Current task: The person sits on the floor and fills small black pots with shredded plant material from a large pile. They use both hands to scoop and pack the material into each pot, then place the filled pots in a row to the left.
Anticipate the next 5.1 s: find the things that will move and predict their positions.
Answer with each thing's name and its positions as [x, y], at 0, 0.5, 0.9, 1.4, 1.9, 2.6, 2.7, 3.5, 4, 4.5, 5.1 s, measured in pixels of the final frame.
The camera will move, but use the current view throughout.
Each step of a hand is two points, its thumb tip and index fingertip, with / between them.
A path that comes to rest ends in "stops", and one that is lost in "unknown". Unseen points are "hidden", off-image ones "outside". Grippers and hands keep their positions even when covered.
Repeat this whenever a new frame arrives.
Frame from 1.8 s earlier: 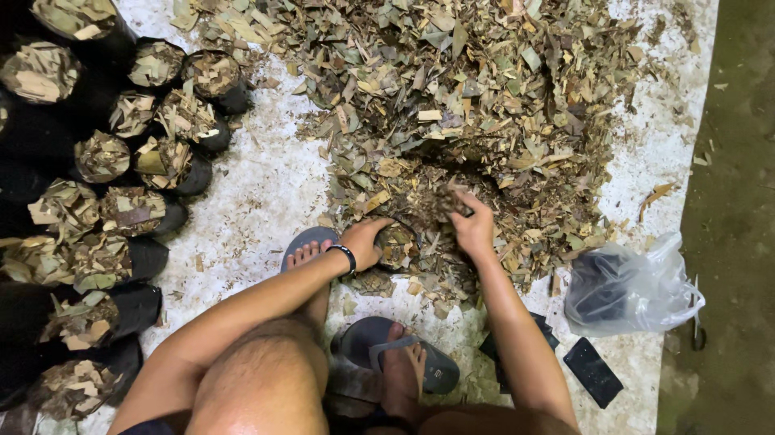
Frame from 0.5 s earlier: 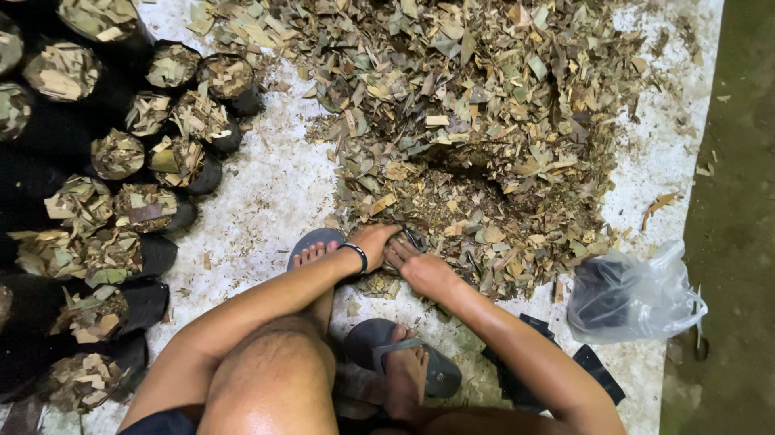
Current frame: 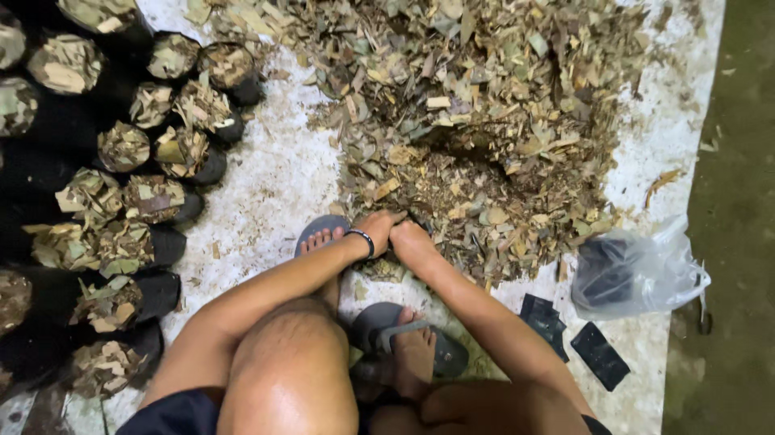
small black plastic pot: [396, 234] [402, 241] [401, 243] [399, 241] [399, 242] [403, 242] [403, 241] [404, 239] [402, 240] [403, 240] [408, 246]
left hand: [387, 239]/[405, 213] [386, 236]/[407, 215] [388, 242]/[410, 219] [392, 252]/[400, 218] [392, 257]/[399, 219] [387, 236]/[390, 217] [384, 230]/[392, 221] [380, 231]/[383, 228] [384, 231]/[382, 223] [387, 241]/[380, 239] [388, 239]/[381, 227]
right hand: [398, 241]/[397, 241] [409, 250]/[399, 243] [401, 258]/[406, 254] [396, 253]/[394, 239] [397, 256]/[398, 246] [412, 254]/[396, 234] [417, 253]/[397, 231] [404, 250]/[396, 238] [411, 252]/[394, 221] [416, 253]/[394, 233] [405, 260]/[389, 242]

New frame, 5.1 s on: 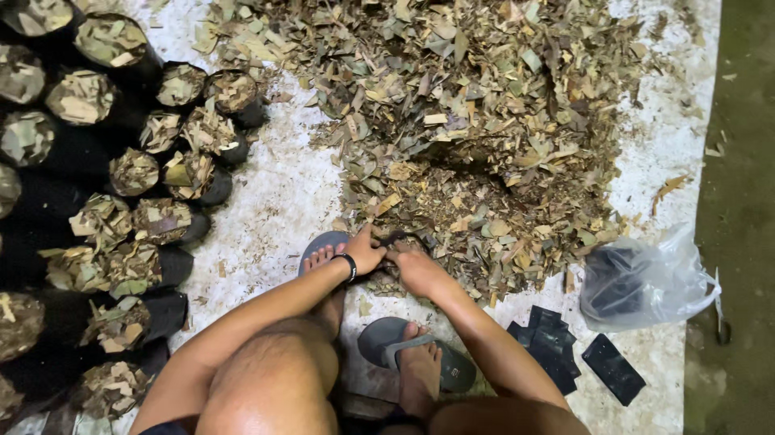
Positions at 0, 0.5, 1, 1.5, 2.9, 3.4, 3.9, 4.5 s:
left hand: [383, 248]/[376, 235] [385, 253]/[383, 234] [396, 242]/[392, 233] [384, 258]/[371, 261] [383, 251]/[393, 237] stops
right hand: [398, 268]/[382, 251] [431, 237]/[418, 223] [430, 231]/[414, 195] [441, 222]/[425, 201] [445, 209]/[444, 192] [427, 234]/[418, 194] [437, 235]/[404, 205] [440, 223]/[426, 209]

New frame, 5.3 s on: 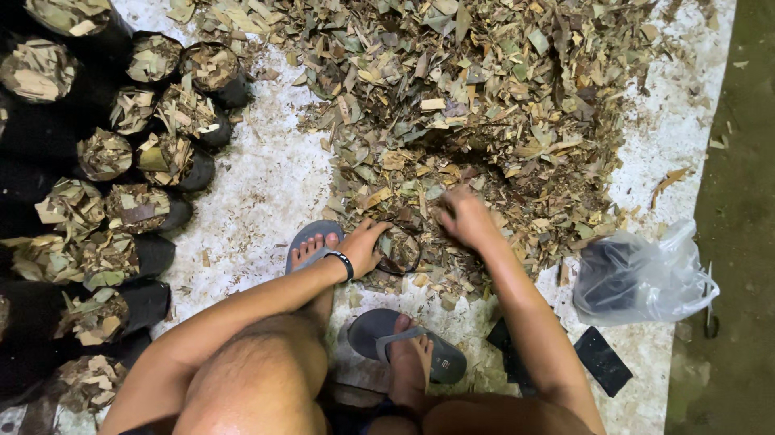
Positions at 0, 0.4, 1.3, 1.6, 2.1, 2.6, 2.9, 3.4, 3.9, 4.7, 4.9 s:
right hand: [435, 217]/[440, 189] [429, 237]/[415, 207] [426, 222]/[429, 201] [402, 248]/[384, 223] [390, 286]/[382, 248] [384, 282]/[388, 261] [409, 266]/[399, 250] [398, 225]/[400, 218] [401, 246]/[392, 234] [388, 270]/[379, 256] [393, 262]/[385, 251]

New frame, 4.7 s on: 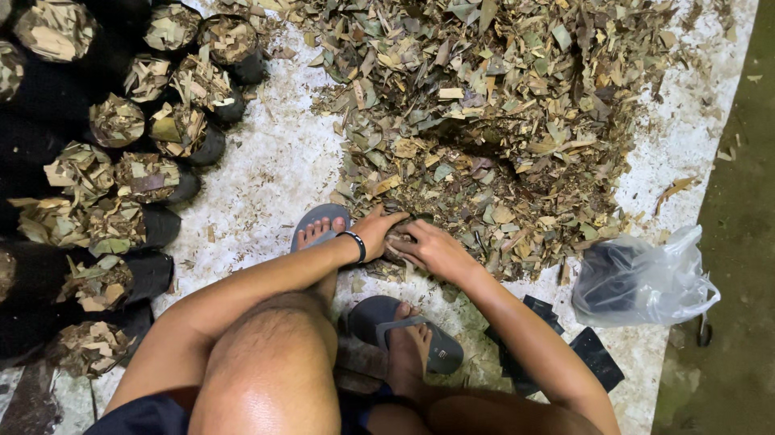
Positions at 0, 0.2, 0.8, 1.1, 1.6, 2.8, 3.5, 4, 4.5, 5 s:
left hand: [386, 243]/[408, 212] [385, 245]/[406, 211] [380, 246]/[405, 214] [380, 244]/[407, 213] [383, 246]/[406, 213] [382, 244]/[406, 215] [390, 238]/[400, 208] [397, 224]/[389, 206] [411, 219]/[418, 212] [409, 215]/[411, 211]
right hand: [400, 258]/[391, 243] [403, 250]/[396, 238] [422, 260]/[391, 241] [412, 261]/[392, 249] [400, 258]/[396, 247] [403, 262]/[393, 244] [430, 253]/[439, 229] [427, 245]/[437, 221] [405, 273]/[423, 238] [390, 273]/[411, 227]

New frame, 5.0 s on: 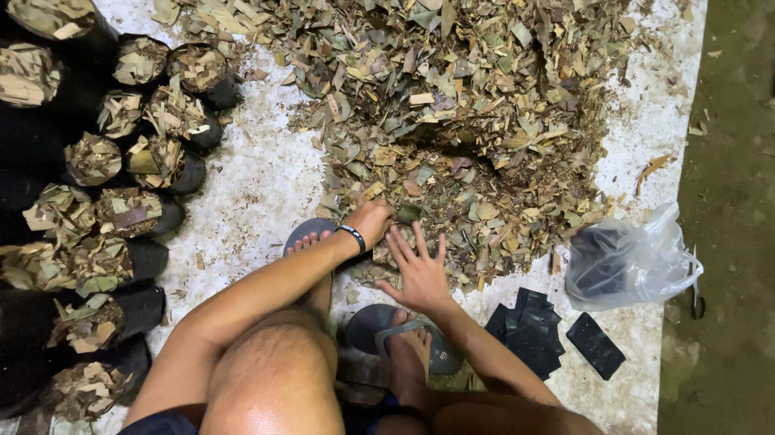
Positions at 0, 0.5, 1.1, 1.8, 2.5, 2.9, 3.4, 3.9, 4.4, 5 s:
left hand: [389, 222]/[392, 217] [390, 217]/[388, 215] [374, 243]/[363, 244] [374, 242]/[364, 247] [369, 242]/[363, 244] [369, 241]/[361, 242] [374, 233]/[369, 235] [377, 227]/[380, 214] [375, 236]/[380, 217] [385, 227]/[375, 216]
right hand: [374, 281]/[391, 233] [366, 264]/[392, 226] [386, 253]/[387, 231] [396, 261]/[378, 244] [375, 284]/[376, 243] [368, 284]/[376, 239] [376, 282]/[378, 239] [376, 266]/[378, 234] [407, 266]/[421, 245] [416, 259]/[427, 231]

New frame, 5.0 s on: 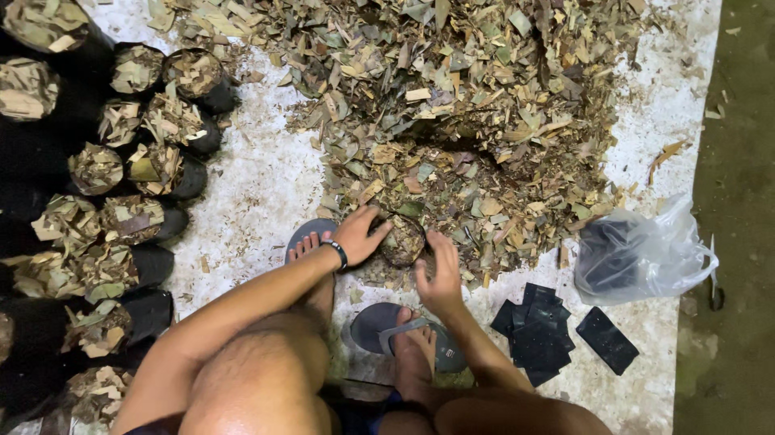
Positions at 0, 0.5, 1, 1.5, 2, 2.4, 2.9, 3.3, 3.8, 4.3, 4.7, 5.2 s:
left hand: [388, 227]/[379, 216] [392, 233]/[391, 227] [394, 236]/[394, 226] [399, 234]/[403, 231] [391, 229]/[398, 223] [383, 222]/[384, 215] [398, 219]/[397, 214] [402, 214]/[404, 208] [398, 216]/[398, 215] [393, 216]/[391, 212] [368, 253]/[365, 236] [377, 234]/[370, 229]
right hand: [420, 260]/[430, 231] [407, 266]/[420, 231] [396, 272]/[403, 241] [383, 279]/[404, 236] [370, 267]/[401, 227] [379, 263]/[390, 234] [408, 257]/[420, 230] [385, 261]/[413, 217] [380, 269]/[400, 228] [390, 258]/[399, 234] [412, 235]/[412, 217] [415, 252]/[418, 244]

